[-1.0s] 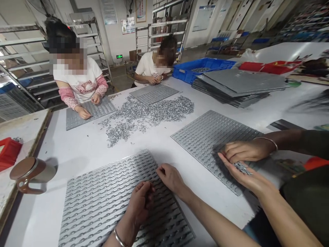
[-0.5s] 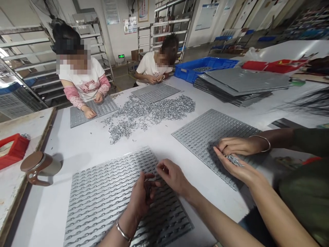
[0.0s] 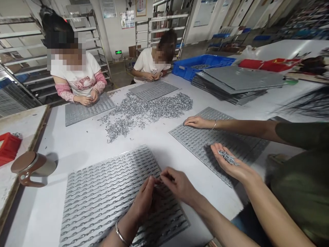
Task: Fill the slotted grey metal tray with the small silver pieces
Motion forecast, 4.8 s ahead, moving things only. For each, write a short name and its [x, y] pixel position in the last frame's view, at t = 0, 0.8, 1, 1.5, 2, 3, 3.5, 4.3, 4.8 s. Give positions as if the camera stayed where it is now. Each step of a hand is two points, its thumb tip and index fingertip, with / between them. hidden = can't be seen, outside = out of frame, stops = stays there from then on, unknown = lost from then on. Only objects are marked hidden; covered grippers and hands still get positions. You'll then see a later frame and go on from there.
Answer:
left hand: [153, 175]/[160, 183] [148, 172]/[153, 181] [148, 173]/[152, 182] unknown
right hand: [161, 177]/[160, 179] [159, 167]/[159, 168] [158, 167]/[158, 169] [159, 196]/[151, 198] [159, 169]/[161, 174] unknown

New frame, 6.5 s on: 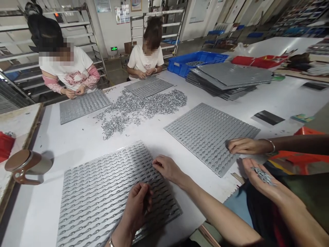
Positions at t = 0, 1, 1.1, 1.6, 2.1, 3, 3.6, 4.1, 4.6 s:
left hand: [149, 183]/[149, 190] [147, 181]/[146, 186] [147, 181]/[146, 187] [158, 190]/[160, 205] [159, 190]/[160, 198] [158, 194]/[155, 195] [155, 190]/[156, 193] [148, 184]/[161, 190] [165, 198]/[164, 207]
right hand: [154, 165]/[154, 167] [155, 164]/[156, 166] [152, 167]/[154, 169] [160, 196]/[159, 200] [165, 186]/[164, 189] [163, 182]/[163, 185] [164, 177]/[163, 181] [164, 189]/[161, 190] [170, 203]/[167, 205]

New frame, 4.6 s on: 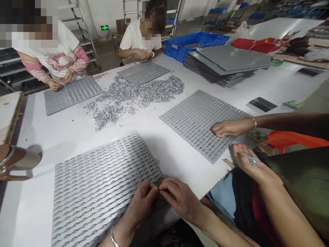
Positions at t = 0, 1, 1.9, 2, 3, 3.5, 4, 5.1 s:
left hand: [158, 186]/[158, 194] [142, 174]/[156, 175] [153, 180]/[155, 188] [150, 178]/[155, 185] [114, 147]/[116, 148] [104, 123]/[101, 122] [77, 115]/[78, 117] [90, 129]/[89, 125]
right hand: [163, 190]/[160, 192] [159, 187]/[154, 187] [161, 172]/[162, 177] [161, 172]/[162, 175] [162, 179]/[162, 184] unknown

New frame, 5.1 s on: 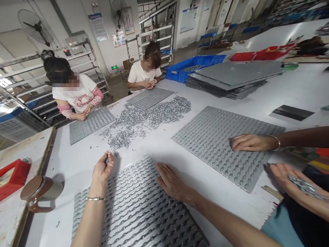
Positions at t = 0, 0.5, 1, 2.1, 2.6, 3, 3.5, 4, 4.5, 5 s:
handful of small silver pieces: [108, 159] [122, 193] hidden hidden outside hidden hidden hidden hidden hidden
left hand: [107, 155]/[107, 152] [123, 184]/[127, 179] unknown
right hand: [157, 179]/[152, 165] [166, 180]/[160, 168] outside [194, 200]/[188, 198] [195, 213]/[193, 214] [193, 218]/[190, 221] outside [197, 223]/[200, 233] outside [203, 231]/[207, 242]

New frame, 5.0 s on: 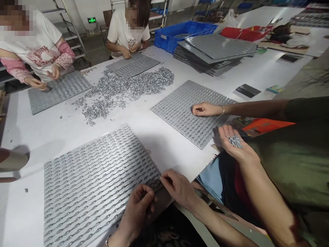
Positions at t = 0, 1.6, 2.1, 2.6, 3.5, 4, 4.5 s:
slotted grey metal tray: [95, 176] [95, 176] [95, 176] [95, 176] [95, 176] [95, 176] [88, 195]
right hand: [162, 177]/[163, 183] [162, 180]/[166, 182] [172, 172]/[169, 172] [167, 172]/[165, 171] [136, 148]/[135, 152] [137, 144]/[137, 146] [145, 147]/[147, 152]

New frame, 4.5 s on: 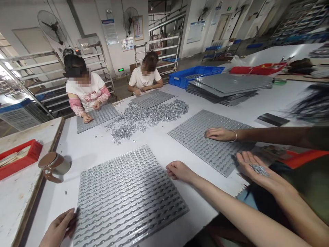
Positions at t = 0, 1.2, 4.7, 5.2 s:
slotted grey metal tray: [123, 192] [129, 191] [112, 138] [112, 137]
left hand: [78, 213]/[74, 211] [77, 206]/[79, 205] [74, 142]/[75, 143] [76, 143]/[78, 145]

